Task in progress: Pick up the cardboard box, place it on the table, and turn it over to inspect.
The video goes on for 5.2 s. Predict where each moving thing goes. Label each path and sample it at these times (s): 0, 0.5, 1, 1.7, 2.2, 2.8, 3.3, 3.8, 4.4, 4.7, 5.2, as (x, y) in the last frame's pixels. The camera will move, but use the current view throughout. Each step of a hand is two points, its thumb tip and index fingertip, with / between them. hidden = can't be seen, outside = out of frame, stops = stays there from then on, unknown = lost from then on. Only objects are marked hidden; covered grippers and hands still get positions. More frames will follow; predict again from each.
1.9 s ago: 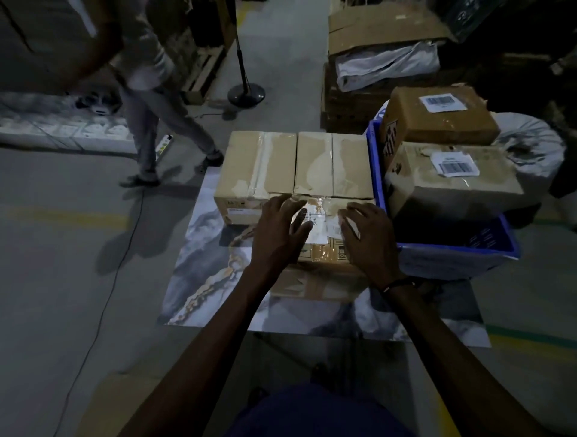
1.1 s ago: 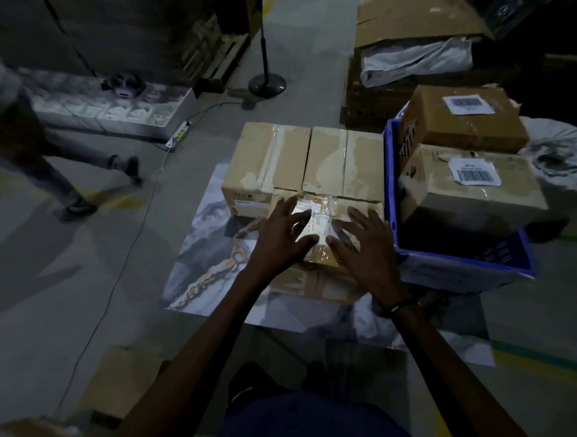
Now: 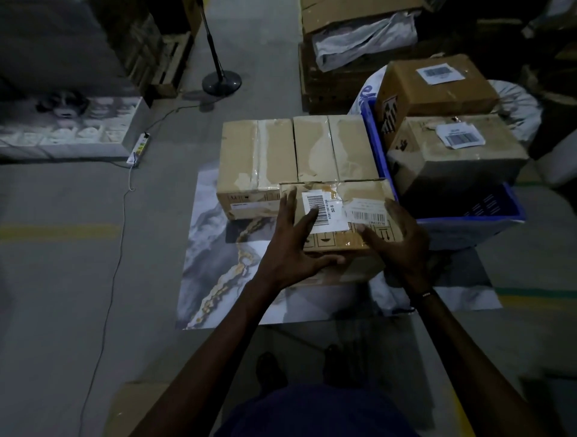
cardboard box with brown tape: (335, 230) (338, 234) (329, 279) (322, 278) stops
left hand: (337, 256)/(314, 204) (318, 254)/(301, 214) (321, 266)/(301, 212) (309, 271)/(291, 238) (316, 281)/(308, 257) (313, 311)/(315, 286) (322, 313)/(318, 286) (321, 313)/(309, 255) (320, 316)/(312, 283) (315, 332)/(314, 306) (315, 320)/(291, 279)
right hand: (361, 228)/(388, 201) (366, 247)/(392, 207) (359, 221)/(381, 205) (336, 261)/(349, 239) (331, 274)/(337, 253) (336, 299)/(335, 276) (330, 305)/(331, 281) (328, 285)/(332, 261) (335, 303)/(335, 279) (343, 318)/(340, 297) (340, 315)/(359, 282)

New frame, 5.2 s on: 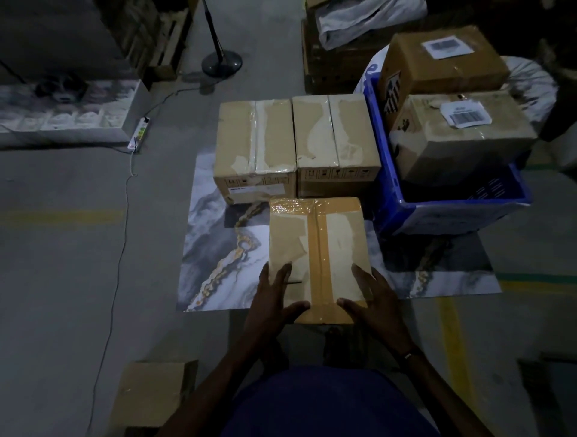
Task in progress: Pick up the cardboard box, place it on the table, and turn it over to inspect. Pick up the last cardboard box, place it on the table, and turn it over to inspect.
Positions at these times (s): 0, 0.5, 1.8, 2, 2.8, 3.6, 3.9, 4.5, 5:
cardboard box with brown tape: (319, 259) (333, 221) (337, 76) (338, 80) (342, 83) (287, 200) stops
left hand: (311, 303)/(288, 262) (324, 275)/(289, 221) (310, 103)/(291, 77) (311, 104)/(294, 81) (311, 93)/(299, 81) (215, 284)/(209, 282) (170, 378)/(163, 378) outside (143, 411)/(142, 431)
right hand: (335, 298)/(356, 265) (360, 269)/(377, 230) (357, 100)/(372, 78) (357, 100)/(373, 80) (365, 93)/(373, 79) (228, 240)/(223, 236) (175, 326)/(170, 320) (108, 396)/(107, 379) (155, 377)/(152, 355)

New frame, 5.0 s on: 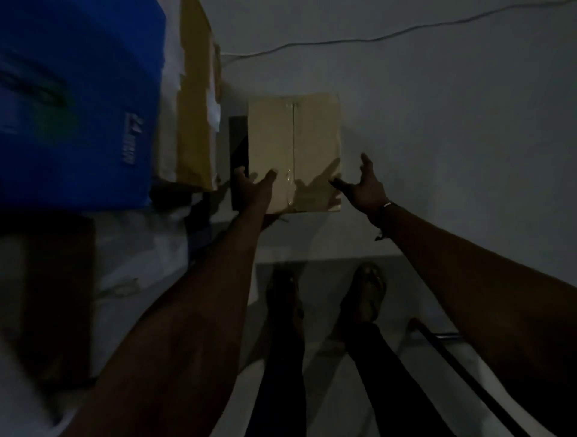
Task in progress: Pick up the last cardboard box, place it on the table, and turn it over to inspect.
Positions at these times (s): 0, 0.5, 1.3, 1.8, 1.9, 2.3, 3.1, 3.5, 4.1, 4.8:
cardboard box with clear tape: (294, 153) (295, 154) (539, 123) hidden hidden hidden hidden hidden hidden hidden
left hand: (275, 169)/(244, 168) (280, 169)/(252, 164) (570, 215)/(344, 117) unknown
right hand: (331, 178)/(363, 154) (318, 174)/(332, 159) unknown

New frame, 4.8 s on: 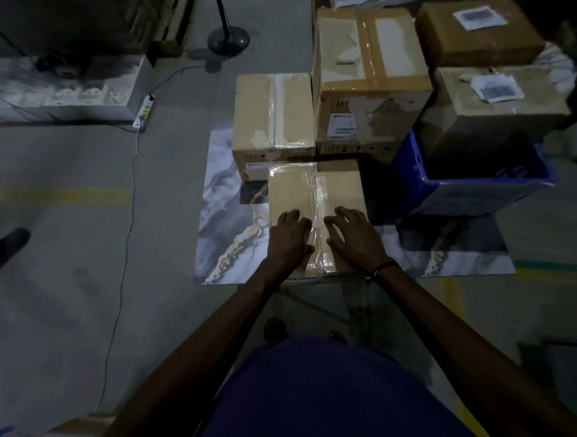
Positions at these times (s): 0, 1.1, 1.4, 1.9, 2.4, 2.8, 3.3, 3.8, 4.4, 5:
cardboard box with clear tape: (317, 219) (319, 222) (317, 220) (319, 219) (319, 222) (325, 226) (344, 249) (330, 211) (331, 203) (330, 204)
left hand: (312, 246)/(308, 222) (316, 226)/(311, 195) (308, 234)/(306, 223) (319, 254)/(316, 236) (300, 282)/(305, 257) (299, 274)/(302, 257) (306, 218)/(299, 207) (326, 191)/(314, 174) (327, 199)/(314, 169) (323, 202)/(322, 180)
right hand: (332, 239)/(331, 218) (327, 212)/(329, 188) (332, 228)/(333, 203) (333, 251)/(332, 224) (345, 278)/(344, 252) (360, 267)/(352, 254) (372, 206)/(363, 199) (346, 192)/(337, 178) stops

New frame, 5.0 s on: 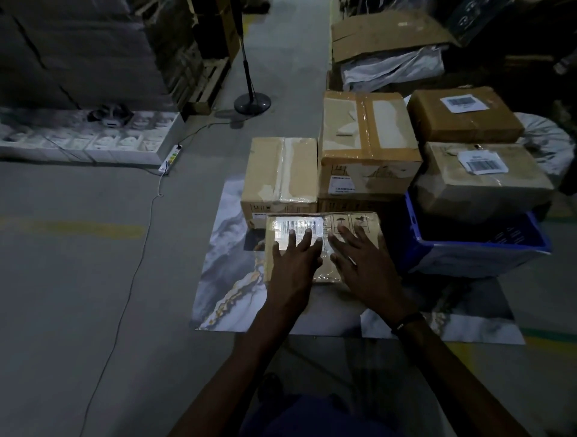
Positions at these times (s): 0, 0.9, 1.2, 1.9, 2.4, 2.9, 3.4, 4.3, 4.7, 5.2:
cardboard box with clear tape: (324, 259) (324, 258) (323, 260) (324, 263) (324, 265) (324, 314) (318, 296) stops
left hand: (317, 257)/(318, 237) (314, 259)/(317, 248) (318, 263)/(317, 250) (317, 269)/(309, 267) (290, 293)/(288, 263) (305, 291)/(274, 243) (297, 275)/(280, 250) (307, 296)/(303, 270) (310, 314)/(305, 287) (314, 342)/(311, 316)
right hand: (336, 252)/(332, 234) (336, 253)/(330, 240) (333, 259)/(331, 239) (344, 258)/(345, 245) (351, 288)/(363, 257) (352, 258)/(360, 243) (336, 260)/(344, 239) (332, 287)/(333, 264) (333, 307)/(333, 281) (337, 339)/(333, 312)

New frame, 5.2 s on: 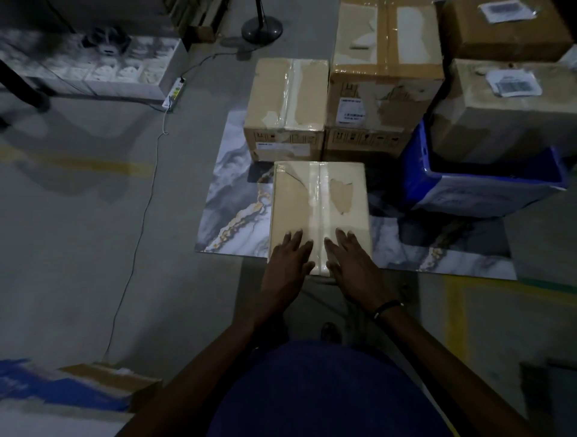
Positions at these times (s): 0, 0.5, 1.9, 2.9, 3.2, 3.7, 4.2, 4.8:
cardboard box with clear tape: (320, 221) (320, 222) (320, 220) (336, 211) (335, 187) (332, 172) stops
left hand: (310, 262)/(309, 240) (322, 247)/(308, 199) (290, 284)/(296, 255) (294, 179)/(289, 163) (332, 175)/(299, 127) (335, 166)/(322, 167) (329, 169)/(330, 152) (329, 169)/(329, 158)
right hand: (333, 261)/(331, 237) (329, 229)/(330, 205) (338, 267)/(350, 239) (355, 172)/(369, 162) (358, 161)/(366, 141) (357, 157)/(351, 147) (348, 165)/(352, 147) (349, 169)/(347, 153)

